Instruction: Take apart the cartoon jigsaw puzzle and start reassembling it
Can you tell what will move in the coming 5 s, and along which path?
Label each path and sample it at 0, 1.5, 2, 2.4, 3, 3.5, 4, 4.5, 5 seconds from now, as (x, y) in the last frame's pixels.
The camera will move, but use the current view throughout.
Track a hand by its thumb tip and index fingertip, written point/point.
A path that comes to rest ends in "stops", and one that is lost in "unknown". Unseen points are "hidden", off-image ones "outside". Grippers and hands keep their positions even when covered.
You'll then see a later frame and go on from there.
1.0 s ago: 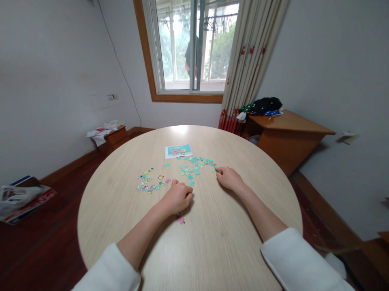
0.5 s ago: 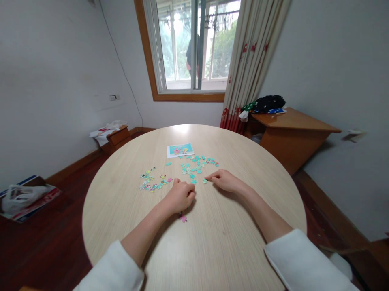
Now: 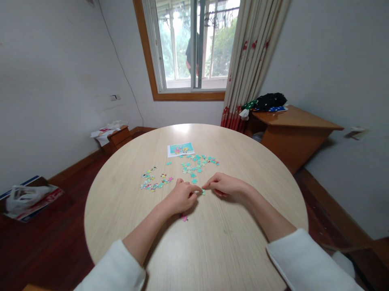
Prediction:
turquoise patterned puzzle piece: hidden (208, 175) (199, 193) (200, 195) hidden hidden hidden hidden hidden
yellow and black puzzle piece: hidden hidden hidden hidden (209, 162) (214, 168) (199, 190) (202, 194) (202, 194)
left hand: (195, 193)/(202, 195) (192, 189)/(189, 199) (195, 190)/(200, 195) (194, 192)/(197, 199) (194, 192)/(191, 202) (194, 189)/(197, 196) (193, 189)/(199, 193) (193, 191)/(197, 198) (193, 191)/(194, 201)
right hand: (206, 188)/(202, 194) (212, 176)/(207, 181) (208, 191)/(199, 195) (207, 178)/(200, 181) (210, 167)/(208, 162) (217, 170)/(214, 172) (205, 189)/(199, 193) (222, 166)/(215, 161) (219, 169)/(213, 168)

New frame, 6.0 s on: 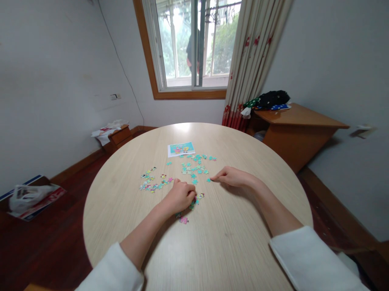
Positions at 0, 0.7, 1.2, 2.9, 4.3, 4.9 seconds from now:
turquoise puzzle piece: (208, 180) (201, 193) (199, 194) hidden hidden hidden
turquoise and pink puzzle piece: hidden hidden (214, 160) (214, 160) (215, 161) (207, 191)
left hand: (193, 192)/(195, 201) (194, 192)/(198, 200) (179, 179)/(182, 188) (173, 181)/(177, 182) (180, 179)/(180, 185) (177, 179)/(178, 185)
right hand: (210, 181)/(218, 188) (212, 172)/(204, 175) (209, 191)/(200, 194) (220, 189)/(219, 192) (217, 166)/(215, 162) (211, 193)/(214, 200)

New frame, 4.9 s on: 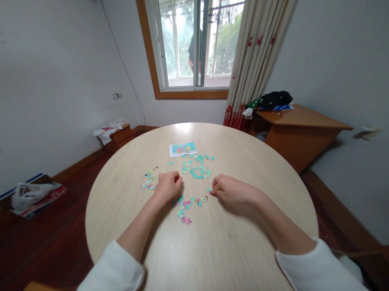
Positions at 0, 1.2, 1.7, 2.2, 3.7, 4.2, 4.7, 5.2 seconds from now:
turquoise puzzle piece: hidden (211, 154) (222, 157) (218, 179) (211, 187) stops
right hand: (213, 193)/(217, 201) (215, 156)/(211, 150) (224, 160)/(222, 155) (224, 186)/(215, 178) (211, 159)/(206, 157) (211, 158)/(206, 157) (216, 156)/(213, 155) (223, 160)/(222, 163)

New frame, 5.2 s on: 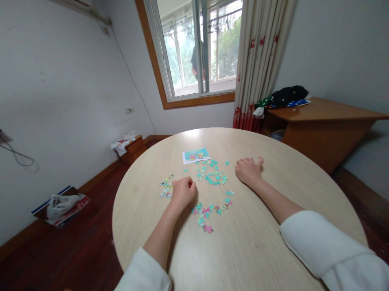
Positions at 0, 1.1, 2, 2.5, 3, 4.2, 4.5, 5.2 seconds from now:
bunch of turquoise puzzle pieces: (211, 173) (211, 173) (208, 172) (212, 170) (227, 169) (229, 167) (231, 167) (232, 166)
bunch of multicolored puzzle pieces: (168, 188) (168, 188) (179, 189) (177, 187) (182, 188) (190, 193) (191, 194) (194, 199)
left hand: (192, 183)/(194, 189) (190, 182)/(193, 187) (172, 177)/(173, 172) (183, 180)/(178, 175) (193, 185)/(189, 177) (203, 190)/(200, 179) (202, 190)/(202, 180) (195, 179)/(197, 172)
right hand: (239, 164)/(237, 167) (229, 197)/(222, 200) (211, 176)/(205, 174) (193, 178)/(190, 169) (210, 171)/(206, 163) (211, 166)/(209, 160) (215, 164)/(214, 159) (202, 169)/(196, 167)

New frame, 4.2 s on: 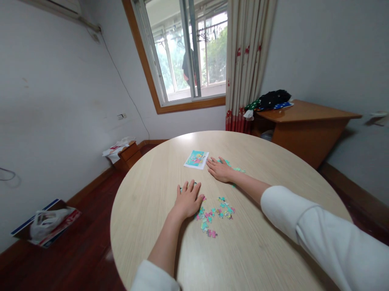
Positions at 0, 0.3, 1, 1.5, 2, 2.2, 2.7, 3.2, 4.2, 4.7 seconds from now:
bunch of multicolored puzzle pieces: (191, 199) (193, 199) (196, 204) (197, 203) (194, 201) (194, 201) (194, 200) (199, 204) (213, 213) (210, 213)
left hand: (203, 195)/(199, 183) (203, 194)/(202, 184) (195, 184)/(196, 176) (189, 182)/(190, 177) (187, 180)/(190, 177) (187, 180)/(190, 177) (188, 181)/(191, 178) (198, 189)/(199, 182) (209, 189)/(217, 187) (197, 185)/(197, 184)
right hand: (209, 170)/(206, 163) (213, 167)/(211, 162) (200, 173)/(195, 171) (230, 181)/(230, 167) (226, 166)/(228, 160) (221, 170)/(218, 162) (220, 172)/(218, 163) (215, 178)/(209, 169) (214, 183)/(207, 177) (213, 211)/(203, 184)

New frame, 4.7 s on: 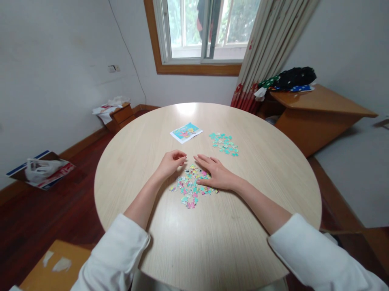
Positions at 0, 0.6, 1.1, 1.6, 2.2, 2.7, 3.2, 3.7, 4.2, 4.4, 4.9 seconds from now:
bunch of multicolored puzzle pieces: (193, 184) (193, 187) (193, 187) (193, 187) (193, 187) (193, 187) (193, 187) (193, 187) (192, 196) (191, 199) (190, 202)
left hand: (187, 158)/(187, 157) (187, 165)/(193, 166) (184, 164)/(189, 165) (185, 165)/(189, 162) (188, 166)/(188, 166) (188, 166)/(190, 165) (188, 162)/(189, 165) (186, 170)/(185, 169) (183, 165)/(185, 166) (182, 164)/(184, 165) (178, 157)/(178, 157)
right hand: (197, 183)/(193, 157) (200, 172)/(192, 167) (199, 176)/(194, 176) (199, 172)/(201, 177) (202, 167)/(196, 168) (204, 166)/(197, 168) (206, 168)/(200, 173) (205, 167)/(197, 168) (192, 187)/(184, 166) (189, 189)/(178, 175) (185, 205)/(173, 189)

